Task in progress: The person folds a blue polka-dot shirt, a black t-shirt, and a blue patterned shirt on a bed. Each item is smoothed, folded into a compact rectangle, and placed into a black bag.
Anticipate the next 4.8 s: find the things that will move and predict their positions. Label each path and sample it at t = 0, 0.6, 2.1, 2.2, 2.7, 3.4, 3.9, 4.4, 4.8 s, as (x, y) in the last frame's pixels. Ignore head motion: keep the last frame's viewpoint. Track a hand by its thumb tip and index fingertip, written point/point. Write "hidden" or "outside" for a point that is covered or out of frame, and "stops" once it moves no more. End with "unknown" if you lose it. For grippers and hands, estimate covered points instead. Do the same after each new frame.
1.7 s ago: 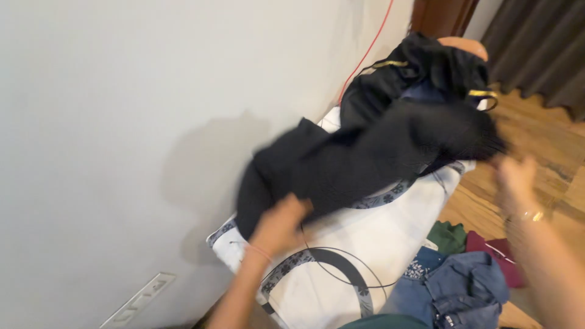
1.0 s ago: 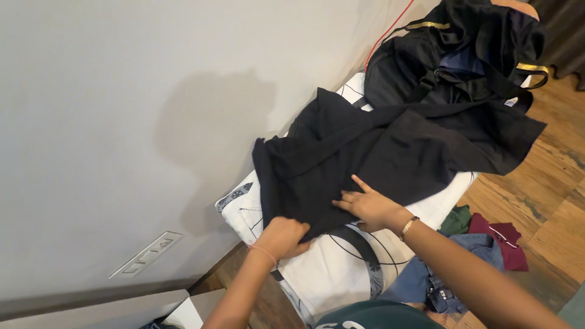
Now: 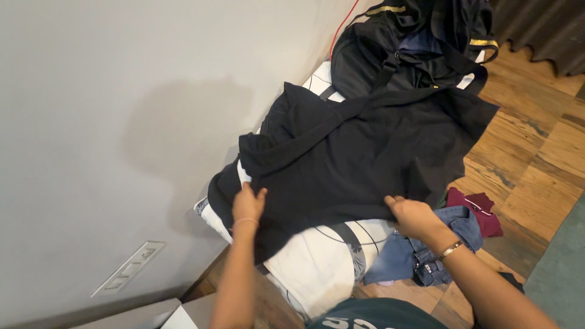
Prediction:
black DKNY t-shirt: (352, 160) (336, 184) (301, 173) (300, 172) (318, 170) (326, 175) (326, 167) (324, 163) (317, 161)
left hand: (265, 190)/(249, 186) (254, 206)/(236, 178) (234, 257)/(231, 230) (232, 256)/(224, 234) (232, 235)/(217, 212) (192, 231)/(196, 223) (226, 152)/(218, 145) (224, 179)/(213, 174) (221, 157)/(217, 154)
right hand: (393, 223)/(389, 204) (375, 259)/(365, 240) (292, 262)/(295, 216) (298, 264)/(296, 219) (354, 261)/(358, 242) (375, 277)/(371, 255) (413, 233)/(421, 215) (375, 246)/(388, 208) (379, 230)/(395, 207)

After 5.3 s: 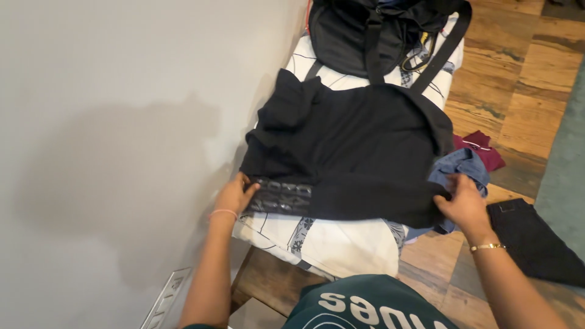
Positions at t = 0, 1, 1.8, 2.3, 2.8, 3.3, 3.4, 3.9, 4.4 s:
black DKNY t-shirt: (347, 151) (340, 160) (343, 163) (344, 160) (347, 159) (347, 158) (347, 159) (347, 154) (347, 153)
left hand: (261, 186)/(246, 181) (277, 198)/(257, 188) (284, 204)/(292, 198) (271, 207)/(274, 207) (271, 208)/(276, 206) (279, 205)/(271, 211) (283, 198)/(269, 205) (274, 184)/(261, 183) (273, 178)/(258, 177)
right hand: (437, 195)/(450, 175) (319, 166)/(315, 161) (400, 216)/(400, 185) (503, 175)/(487, 168) (480, 191)/(481, 182) (494, 209)/(487, 206) (480, 207)/(489, 198) (433, 207)/(436, 205) (425, 203)/(424, 196)

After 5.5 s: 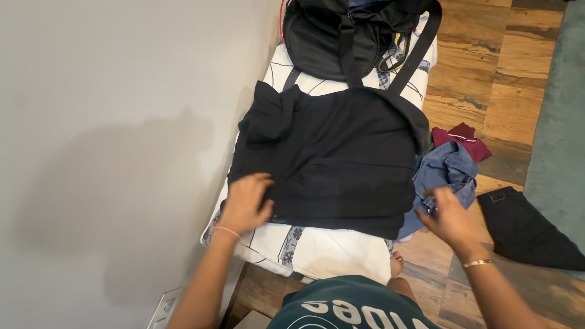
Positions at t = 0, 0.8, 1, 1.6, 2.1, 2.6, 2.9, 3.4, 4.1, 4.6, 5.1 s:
black DKNY t-shirt: (327, 160) (333, 162) (335, 163) (329, 161) (329, 162) (338, 165) (318, 169) (323, 184) (326, 186) stops
left hand: (269, 203)/(269, 182) (272, 187)/(289, 168) (261, 191)/(281, 171) (295, 170)/(286, 170) (290, 167)/(282, 167) (260, 110)/(254, 112) (177, 137)/(183, 137) (228, 244)/(212, 243) (249, 144)/(226, 136) (239, 165)/(225, 169) (277, 257)/(267, 252)
right hand: (416, 213)/(427, 193) (417, 206)/(422, 197) (413, 219)/(408, 209) (345, 176)/(347, 164) (336, 151)/(345, 145) (407, 132)/(416, 116) (456, 150)/(471, 145) (442, 189)/(440, 180) (413, 203)/(417, 194) (386, 189)/(388, 174) (311, 226)/(287, 205)

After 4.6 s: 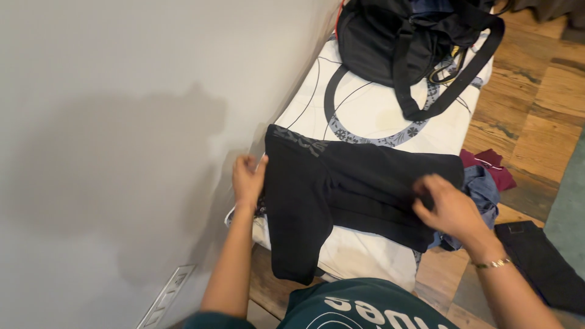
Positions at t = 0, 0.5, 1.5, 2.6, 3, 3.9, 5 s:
black DKNY t-shirt: (355, 190) (356, 188) (355, 186) (354, 189) (370, 193) (378, 207) (362, 197)
left hand: (266, 157)/(251, 159) (293, 255)/(282, 248) (334, 210)/(329, 187) (275, 190)/(254, 181) (282, 183)/(288, 184) (383, 208)/(382, 194) (344, 179)/(335, 153)
right hand: (416, 204)/(420, 189) (333, 229)/(312, 205) (398, 208)/(417, 185) (437, 190)/(458, 172) (328, 168)/(340, 158) (438, 203)/(414, 187) (380, 198)/(384, 168)

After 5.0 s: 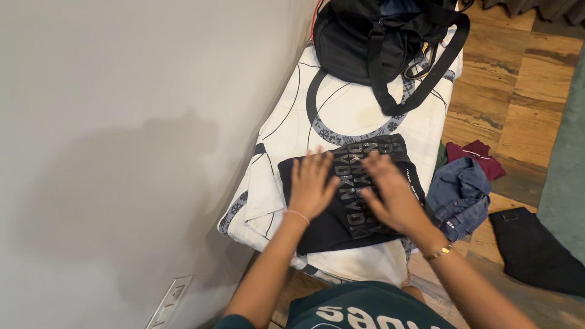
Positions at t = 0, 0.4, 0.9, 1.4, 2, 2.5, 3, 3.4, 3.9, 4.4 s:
black DKNY t-shirt: (352, 194) (356, 192) (362, 202) (396, 129) (356, 183) (361, 170) (349, 171) (358, 166) (441, 163) (542, 137)
left hand: (335, 178)/(325, 154) (345, 170)/(334, 156) (386, 168)/(374, 147) (364, 112)/(351, 86) (317, 189)/(312, 173) (333, 150)/(318, 158) (314, 156)/(303, 169) (320, 160)/(324, 168) (402, 151)/(415, 156) (511, 104)/(517, 112)
right hand: (368, 193)/(370, 164) (402, 208)/(426, 183) (416, 233)/(431, 226) (441, 178)/(465, 160) (418, 201)/(422, 179) (390, 166)/(419, 139) (364, 180)/(385, 141) (388, 175)/(423, 162) (493, 146)/(461, 161) outside/(555, 138)

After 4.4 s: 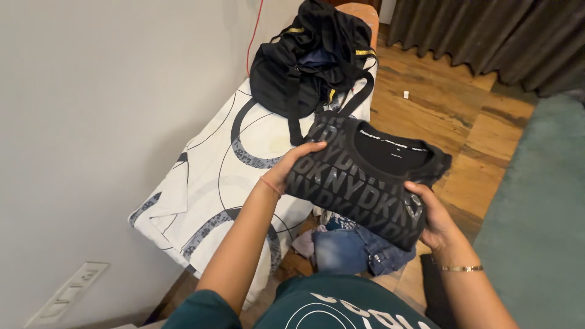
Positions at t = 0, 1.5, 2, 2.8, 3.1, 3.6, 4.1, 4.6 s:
black DKNY t-shirt: (366, 178) (393, 67) (357, 89) (332, 75) (319, 43) (312, 77) (312, 73) (293, 59)
black duffel bag with gold stripes: (311, 62) (316, 56) (325, 48) (317, 45) (313, 42) (317, 55) (320, 56) (307, 41)
left hand: (321, 145)/(334, 152) (313, 104)/(309, 84) (284, 65)/(283, 64) (271, 50)/(266, 29) (276, 40)/(272, 10) (294, 83)/(293, 84) (306, 93)/(302, 85) (294, 29)/(289, 36)
right hand: (414, 181)/(395, 182) (416, 78)/(405, 80) (380, 83)/(373, 90) (344, 66)/(347, 73) (332, 37)/(327, 45) (319, 80)/(329, 97) (327, 74)/(325, 89) (328, 8)/(332, 19)

